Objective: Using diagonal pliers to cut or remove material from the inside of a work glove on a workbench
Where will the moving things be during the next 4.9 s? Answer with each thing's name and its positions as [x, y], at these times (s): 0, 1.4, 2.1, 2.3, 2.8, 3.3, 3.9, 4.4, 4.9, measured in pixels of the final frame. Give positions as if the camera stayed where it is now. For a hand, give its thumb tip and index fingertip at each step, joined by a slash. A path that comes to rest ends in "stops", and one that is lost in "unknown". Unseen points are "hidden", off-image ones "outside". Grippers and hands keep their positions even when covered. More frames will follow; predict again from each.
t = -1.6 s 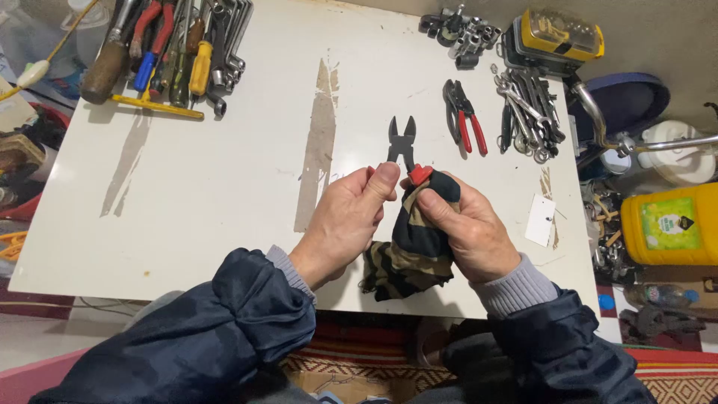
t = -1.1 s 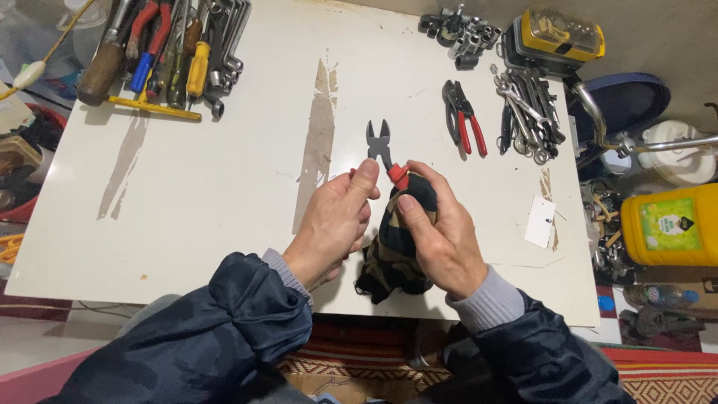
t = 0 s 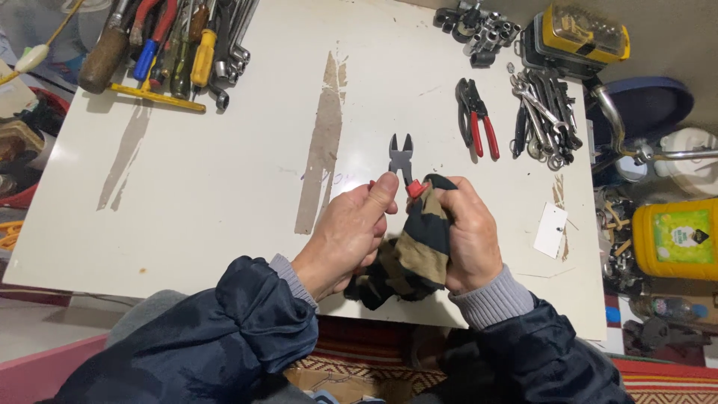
red-handled diagonal pliers: [404, 175] [408, 196] [397, 180] [397, 180] [397, 184] [408, 197] [398, 176] stops
camouflage cloth: [413, 249] [415, 242] [403, 236] [403, 236] [405, 238] [412, 244] [395, 243] [413, 258] [407, 248]
left hand: [390, 170]/[396, 210] [413, 200]/[394, 233] [396, 179]/[383, 218] [396, 179]/[383, 220] [400, 184]/[383, 219] [411, 202]/[393, 231] [384, 169]/[390, 205] [383, 165]/[385, 205] [384, 173]/[380, 210]
right hand: [436, 195]/[430, 186] [436, 199]/[433, 180] [406, 206]/[430, 175] [409, 201]/[423, 185] [419, 202]/[422, 182] [419, 214]/[413, 197] [384, 206]/[395, 194] [396, 208]/[403, 205] [394, 207]/[411, 197]

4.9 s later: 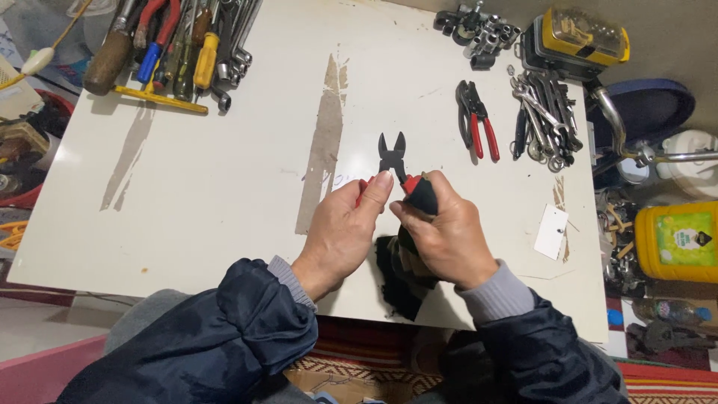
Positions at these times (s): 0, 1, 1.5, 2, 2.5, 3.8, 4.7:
red-handled diagonal pliers: [396, 174] [386, 158] [385, 160] [374, 154] [363, 174] [360, 176] [366, 173]
camouflage cloth: [407, 249] [421, 254] [404, 253] [407, 242] [411, 239] [407, 242] [398, 239]
left hand: [384, 175]/[381, 211] [369, 155]/[372, 195] [375, 158]/[375, 195] [363, 150]/[370, 188] [381, 157]/[372, 187] [376, 162]/[385, 187] [391, 164]/[388, 196]
right hand: [394, 208]/[411, 198] [399, 211]/[402, 207] [391, 199]/[409, 198] [391, 197]/[415, 175] [415, 188]/[418, 189] [404, 194]/[421, 180] [384, 217]/[400, 198]

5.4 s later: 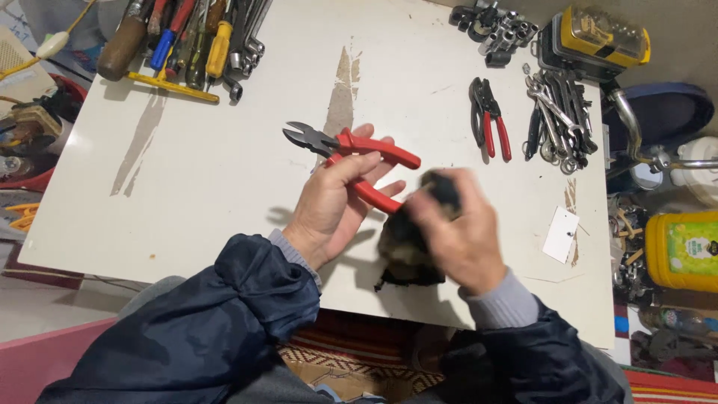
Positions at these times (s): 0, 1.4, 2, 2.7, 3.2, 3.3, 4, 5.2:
red-handled diagonal pliers: [342, 149] [369, 158] [375, 169] [378, 173] [374, 165] [373, 165] [373, 158] [375, 156]
camouflage cloth: [409, 233] [429, 211] [403, 221] [412, 217] [409, 224] [408, 224] [411, 229] [426, 241]
left hand: [378, 158]/[374, 130] [372, 133]/[398, 170] [387, 139]/[397, 185] [382, 142]/[399, 187] [370, 131]/[395, 180] [368, 132]/[396, 182] [361, 128]/[401, 171] [363, 143]/[416, 159]
right hand: [412, 192]/[425, 177] [463, 160]/[458, 133] [411, 207]/[405, 195] [421, 195]/[423, 181] [418, 218]/[415, 207] [418, 221]/[416, 209] [422, 218]/[424, 215] [450, 169]/[429, 170]

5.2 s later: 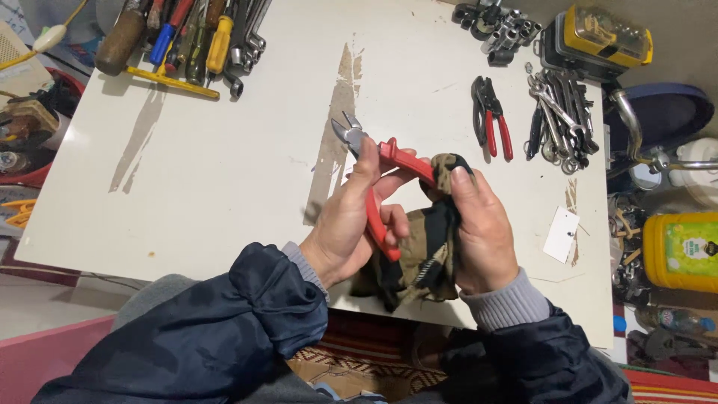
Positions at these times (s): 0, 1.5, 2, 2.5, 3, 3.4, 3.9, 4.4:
red-handled diagonal pliers: [376, 155] [353, 165] [369, 154] [384, 160] [398, 182] [392, 173] [373, 154] [372, 155]
camouflage cloth: [426, 241] [386, 239] [446, 199] [418, 210] [421, 209] [420, 214] [419, 239] [422, 223]
left hand: [364, 142]/[417, 158] [389, 166]/[386, 181] [392, 210]/[401, 147] [408, 217]/[425, 154] [407, 250]/[423, 212] [397, 241]/[416, 198] [393, 214]/[410, 141] [390, 211]/[403, 144]
right hand: [451, 169]/[430, 169] [388, 233]/[388, 213] [483, 154]/[470, 148] [421, 208]/[432, 164] [422, 204]/[429, 161] [419, 206]/[432, 181] [438, 189]/[430, 196] [455, 178]/[446, 182]

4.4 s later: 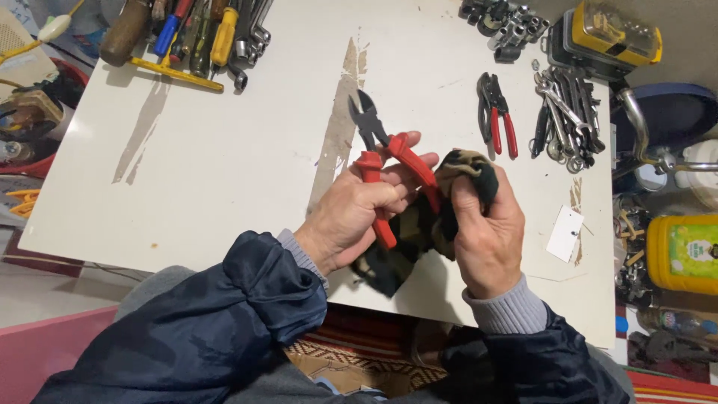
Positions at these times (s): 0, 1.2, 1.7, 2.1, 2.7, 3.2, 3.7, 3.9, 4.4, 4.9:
red-handled diagonal pliers: [379, 149] [411, 182] [403, 182] [411, 194] [423, 206] [427, 214] [424, 212] [418, 205] stops
camouflage cloth: [429, 219] [425, 215] [450, 210] [444, 205] [453, 191] [457, 195] [451, 199] [450, 214] [439, 218] [441, 216]
left hand: [396, 206]/[411, 139] [414, 228]/[436, 204] [414, 217]/[424, 203] [424, 224]/[427, 215] [445, 237]/[439, 232] [447, 246]/[443, 240] [437, 245]/[430, 240] [436, 240]/[429, 237] [432, 234]/[427, 232] [433, 237]/[430, 230]
right hand: [463, 174]/[454, 178] [435, 193]/[437, 155] [490, 161]/[487, 159] [454, 168]/[457, 153] [451, 173]/[455, 159] [462, 170]/[465, 156] [456, 180]/[453, 168] [441, 201]/[438, 193] [438, 207]/[430, 201] [446, 206]/[428, 199]

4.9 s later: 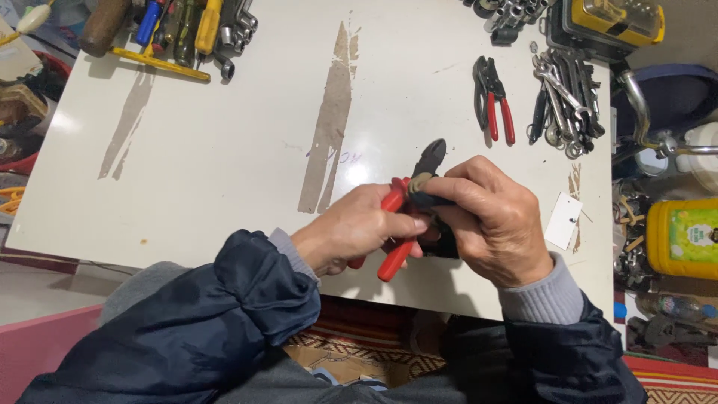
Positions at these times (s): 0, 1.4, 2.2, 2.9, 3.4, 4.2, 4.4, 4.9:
red-handled diagonal pliers: [406, 191] [410, 192] [408, 190] [402, 183] [413, 194] [420, 221] [420, 214] [418, 213]
camouflage cloth: [433, 205] [431, 206] [429, 205] [447, 208] [453, 191] [448, 189] [450, 186] [444, 199]
left hand: [426, 227]/[423, 220] [404, 230]/[408, 198] [401, 223]/[402, 202] [400, 222]/[402, 195] [402, 228]/[407, 198] [442, 269]/[409, 255] [440, 256]/[414, 244] [436, 247]/[426, 242]
right hand: [438, 195]/[420, 188] [425, 179]/[434, 167] [440, 182]/[429, 167] [470, 167]/[468, 153] [480, 153]/[481, 139] [451, 170]/[474, 155] [461, 164]/[480, 149] [429, 181]/[442, 155]

